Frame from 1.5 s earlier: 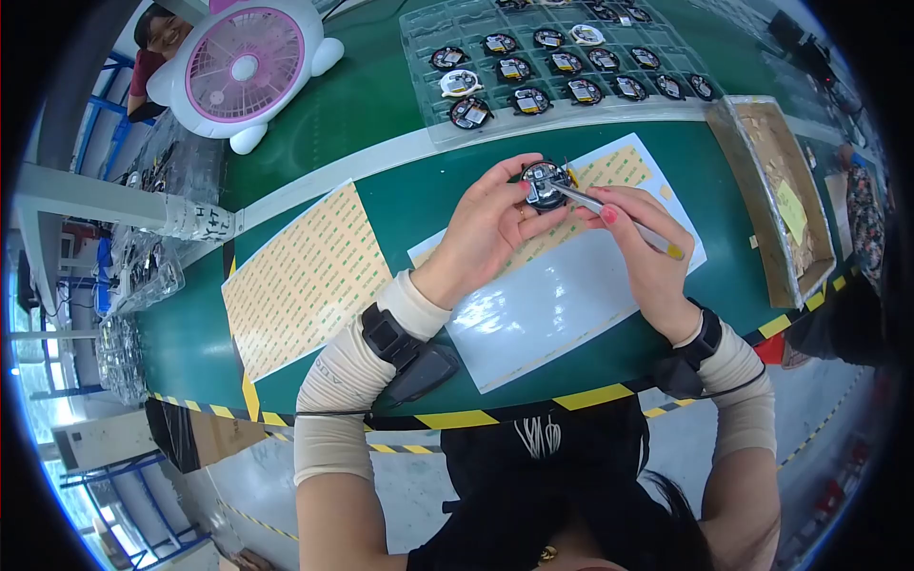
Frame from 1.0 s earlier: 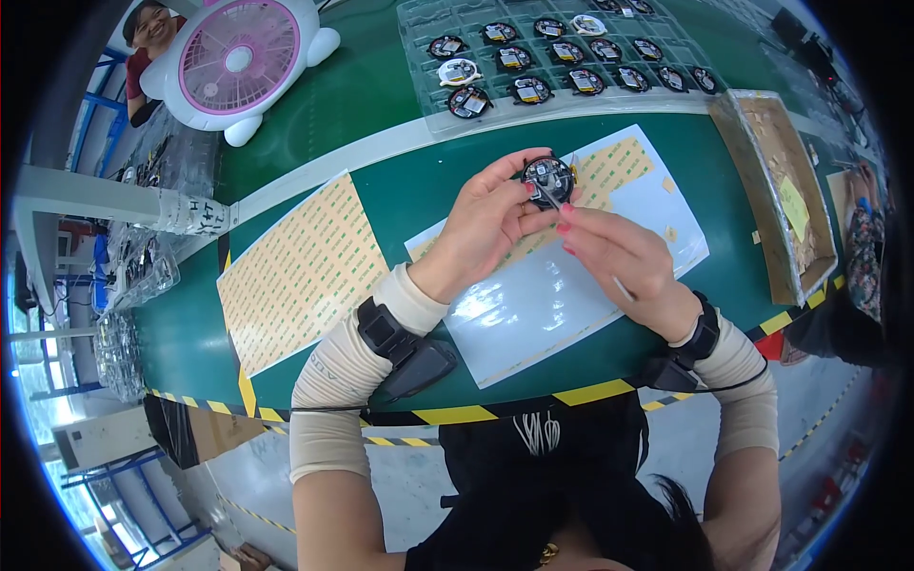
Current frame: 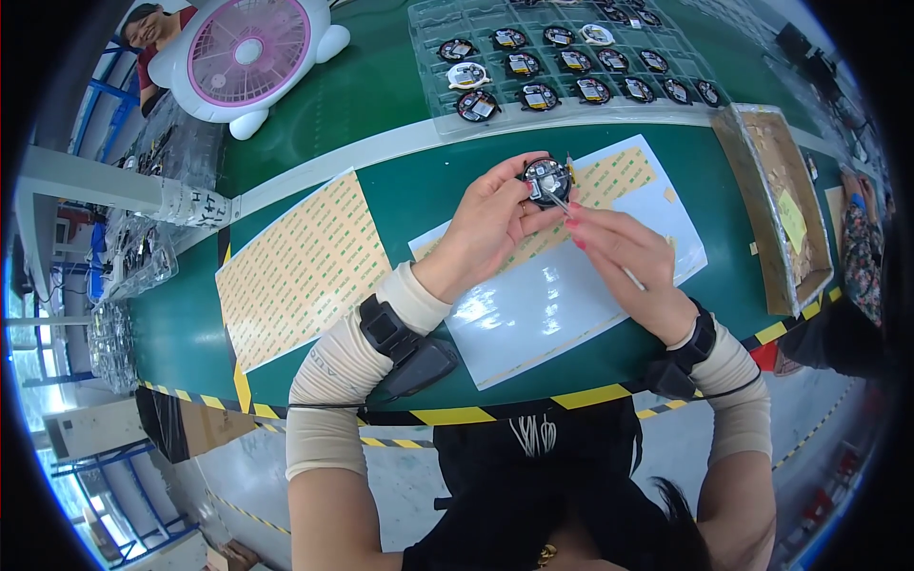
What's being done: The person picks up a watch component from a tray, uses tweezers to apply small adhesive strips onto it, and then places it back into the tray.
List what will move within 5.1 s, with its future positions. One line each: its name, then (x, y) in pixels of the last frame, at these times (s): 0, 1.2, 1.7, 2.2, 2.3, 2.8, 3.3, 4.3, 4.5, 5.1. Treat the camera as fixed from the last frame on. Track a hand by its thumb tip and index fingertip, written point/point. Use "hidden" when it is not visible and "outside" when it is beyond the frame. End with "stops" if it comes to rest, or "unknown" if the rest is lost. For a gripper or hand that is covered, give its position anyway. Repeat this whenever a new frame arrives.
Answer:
round black watch component: (547, 183) (553, 183) (564, 192) stops
metal tweezers with yellow end: (597, 243) (629, 283) (583, 259) (568, 270) (569, 273) (587, 256) (579, 268) (568, 258) (561, 267) (571, 271)
left hand: (528, 180)/(549, 159) (533, 184)/(553, 157) (545, 195)/(565, 168) (547, 192)/(568, 176) (545, 189)/(566, 176) (543, 183)/(564, 173) (544, 184)/(562, 172) (540, 182)/(566, 174) (541, 177)/(564, 172) (532, 171)/(560, 170)
right hand: (594, 241)/(576, 221) (599, 245)/(592, 216) (580, 237)/(565, 198) (566, 237)/(558, 203) (565, 238)/(559, 205) (577, 224)/(570, 194) (573, 232)/(564, 203) (568, 240)/(557, 198) (557, 247)/(550, 201) (562, 242)/(557, 199)

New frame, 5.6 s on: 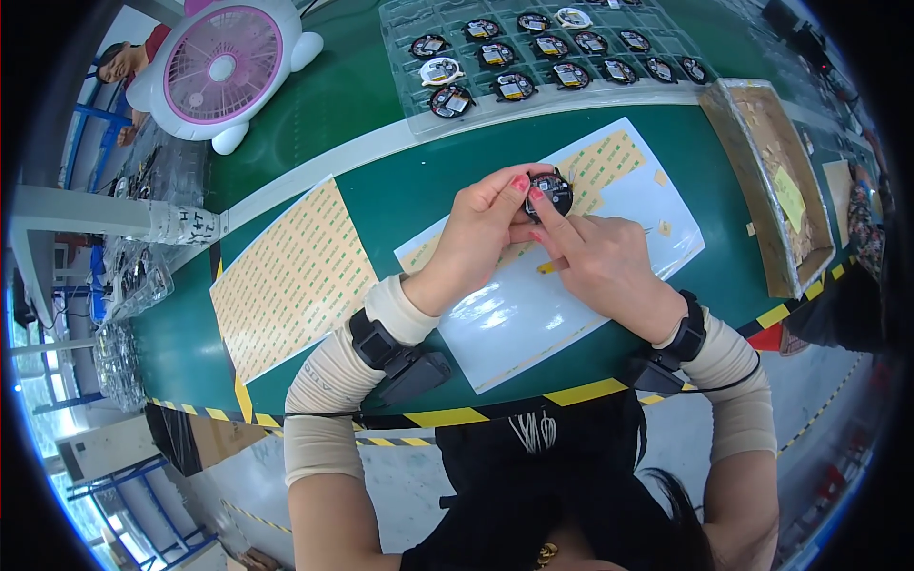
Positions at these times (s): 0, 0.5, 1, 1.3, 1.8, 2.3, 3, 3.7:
round black watch component: (548, 196) (534, 178) (528, 175) (526, 168) (538, 173) (538, 177) (403, 146) (128, 234)
metal tweezers with yellow end: (556, 266) (677, 202) (693, 180) (655, 162) (652, 173) (615, 185) (630, 210) (626, 178)
small tan adhesive piece: hidden hidden hidden hidden (582, 191) (537, 186) hidden hidden
left hand: (516, 173)/(545, 168) (512, 157)/(540, 153) (511, 157)/(537, 148) (514, 156)/(534, 144) (520, 154)/(545, 152) (527, 166)/(546, 154) (405, 152)/(407, 118) (125, 240)/(123, 234)
right hand: (548, 235)/(536, 194) (689, 172)/(652, 144) (709, 131)/(663, 151) (664, 133)/(641, 149) (649, 157)/(631, 146) (602, 181)/(586, 165) (622, 202)/(609, 191) (622, 170)/(608, 158)

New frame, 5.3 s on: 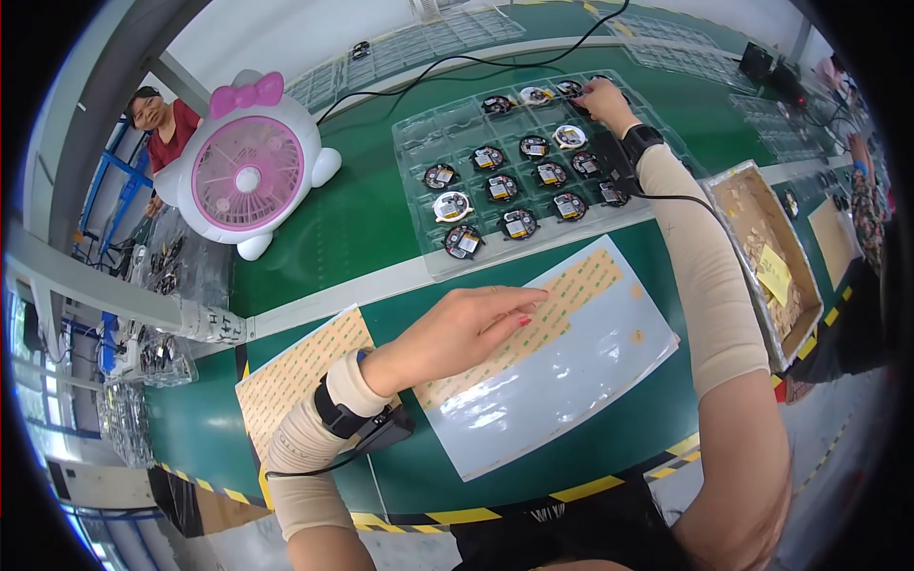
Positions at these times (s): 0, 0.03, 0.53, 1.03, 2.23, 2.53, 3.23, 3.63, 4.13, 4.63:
round black watch component: (583, 106) (582, 105) (559, 198) (568, 333) (561, 311) stops
metal tweezers with yellow end: hidden hidden (583, 162) (621, 309) (640, 329) (625, 328) (623, 332) (607, 373) (610, 342) (587, 379)
left hand: (524, 324)/(544, 295) (522, 324)/(543, 294) (513, 256)/(528, 232) (561, 335)/(581, 320) (543, 312)/(564, 284) (544, 315)/(569, 289) (548, 316)/(573, 293) (548, 319)/(570, 297) stops
right hand: (574, 99)/(583, 96) (573, 98)/(583, 96) (563, 192)/(565, 172) (590, 324)/(585, 284) (630, 323)/(621, 308) (614, 326)/(599, 309) (614, 328)/(599, 311) (589, 356)/(575, 346) (595, 339)/(587, 318) (579, 369)/(565, 354)

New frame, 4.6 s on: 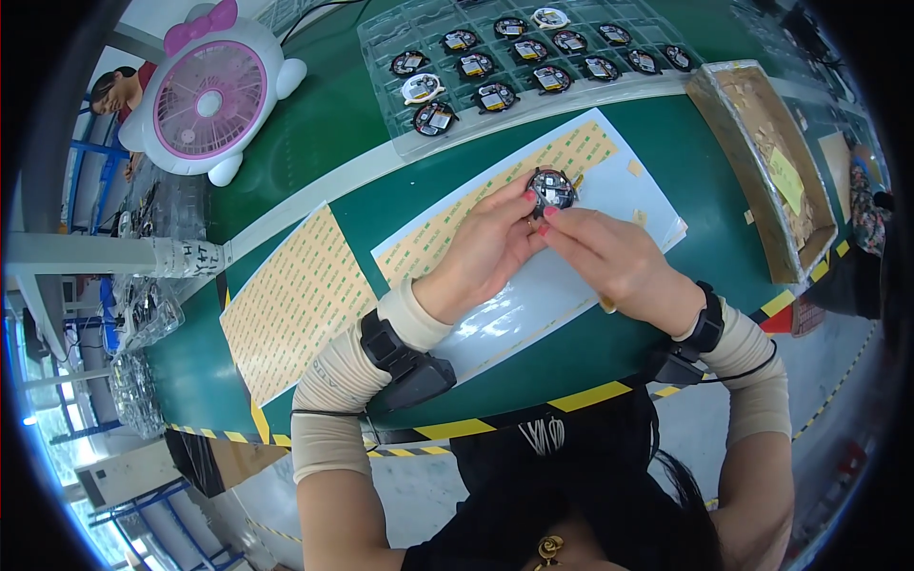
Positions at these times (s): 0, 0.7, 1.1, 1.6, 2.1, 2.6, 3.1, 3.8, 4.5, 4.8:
round black watch component: (551, 193) (556, 213) (556, 215) (558, 217) (553, 213) (549, 208) (552, 210) (538, 177) (558, 187) (546, 189)
metal tweezers with yellow end: (583, 263) (623, 196) (625, 199) (626, 196) (619, 228) (588, 270) (607, 254) (610, 232) (585, 260) (675, 240)
left hand: (531, 195)/(555, 174) (535, 207)/(563, 188) (538, 209)/(564, 189) (539, 206)/(566, 192) (535, 203)/(565, 189) (527, 205)/(554, 189) (530, 203)/(561, 187) (520, 190)/(535, 150) (544, 197)/(551, 157) (524, 187)/(544, 162)
right hand: (574, 252)/(555, 232) (599, 193)/(588, 181) (603, 192)/(590, 183) (605, 187)/(590, 174) (594, 223)/(584, 208) (577, 255)/(562, 245) (583, 245)/(576, 226) (593, 228)/(588, 205) (575, 226)/(560, 194) (635, 205)/(618, 178)

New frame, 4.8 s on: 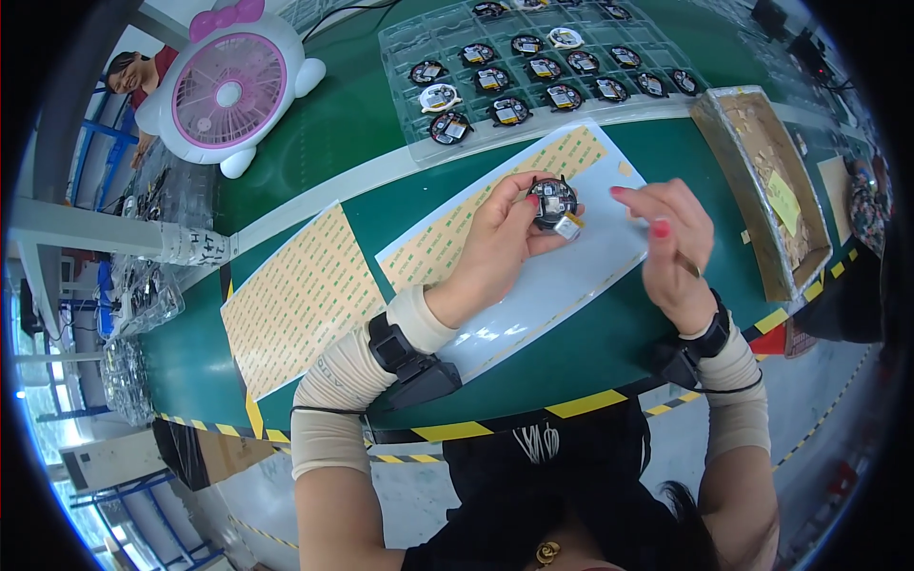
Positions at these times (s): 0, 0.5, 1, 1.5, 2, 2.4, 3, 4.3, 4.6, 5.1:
round black watch component: (553, 203) (560, 200) (556, 203) (558, 206) (554, 200) (507, 161) (510, 167) (518, 174) (534, 180) (554, 187)
metal tweezers with yellow end: (674, 254) (624, 259) (581, 263) (617, 211) (612, 233) (645, 188) (614, 177) (593, 202) (607, 222) (576, 254)
small tan adhesive piece: hidden hidden hidden hidden hidden hidden (537, 187) (518, 176) (537, 181) hidden
left hand: (533, 199)/(553, 177) (540, 205)/(554, 173) (543, 211)/(545, 190) (541, 209)/(548, 191) (538, 202)/(551, 186) (494, 168)/(514, 152) (490, 165)/(509, 154) (501, 162)/(525, 148) (505, 157)/(541, 152) (522, 174)/(559, 170)
right hand: (637, 220)/(623, 195) (594, 240)/(597, 217) (573, 237)/(570, 222) (602, 196)/(604, 184) (593, 205)/(595, 194) (645, 166)/(628, 171) (609, 165)/(593, 155) (593, 196)/(579, 173) (607, 207)/(591, 177) (565, 224)/(552, 193)

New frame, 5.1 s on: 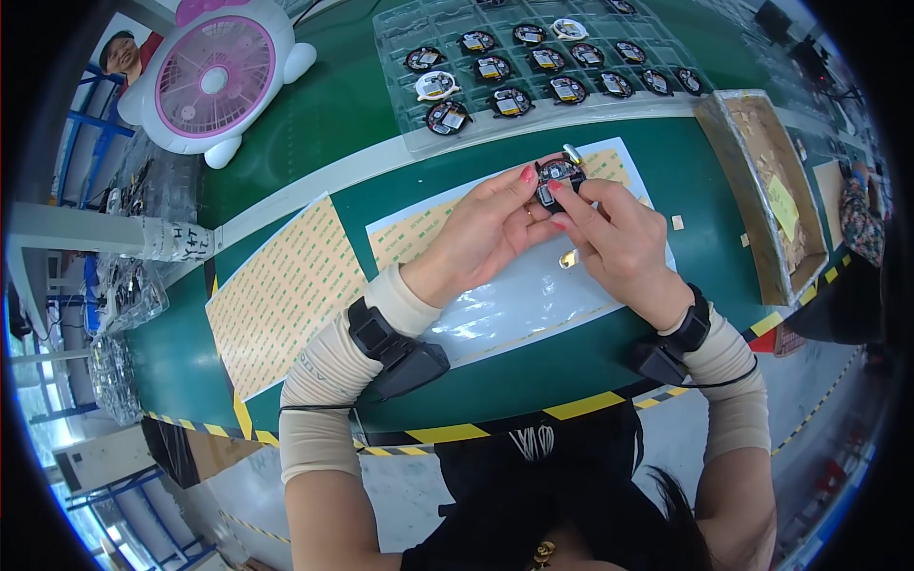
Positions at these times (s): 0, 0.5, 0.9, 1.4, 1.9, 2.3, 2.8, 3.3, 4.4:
round black watch component: (558, 183) (561, 190) (549, 185) (554, 191) (553, 186) (542, 183) (540, 179) (563, 184) (561, 189)
metal tweezers with yellow end: (580, 254) (560, 266) (567, 264) (560, 262) (560, 261) (585, 246) (621, 225) (583, 251) (561, 255)
left hand: (526, 167)/(563, 165) (533, 177)/(564, 171) (523, 162)/(559, 170) (532, 179)/(559, 183) (533, 172)/(562, 180) (523, 165)/(553, 170) (523, 163)/(554, 166) (537, 173)/(567, 170) (536, 178)/(566, 180)
right hand: (568, 221)/(558, 190) (558, 231)/(550, 198) (558, 228)/(552, 195) (558, 231)/(547, 202) (556, 230)/(547, 201) (592, 211)/(588, 188) (609, 219)/(598, 200) (578, 225)/(564, 192) (564, 228)/(554, 192)

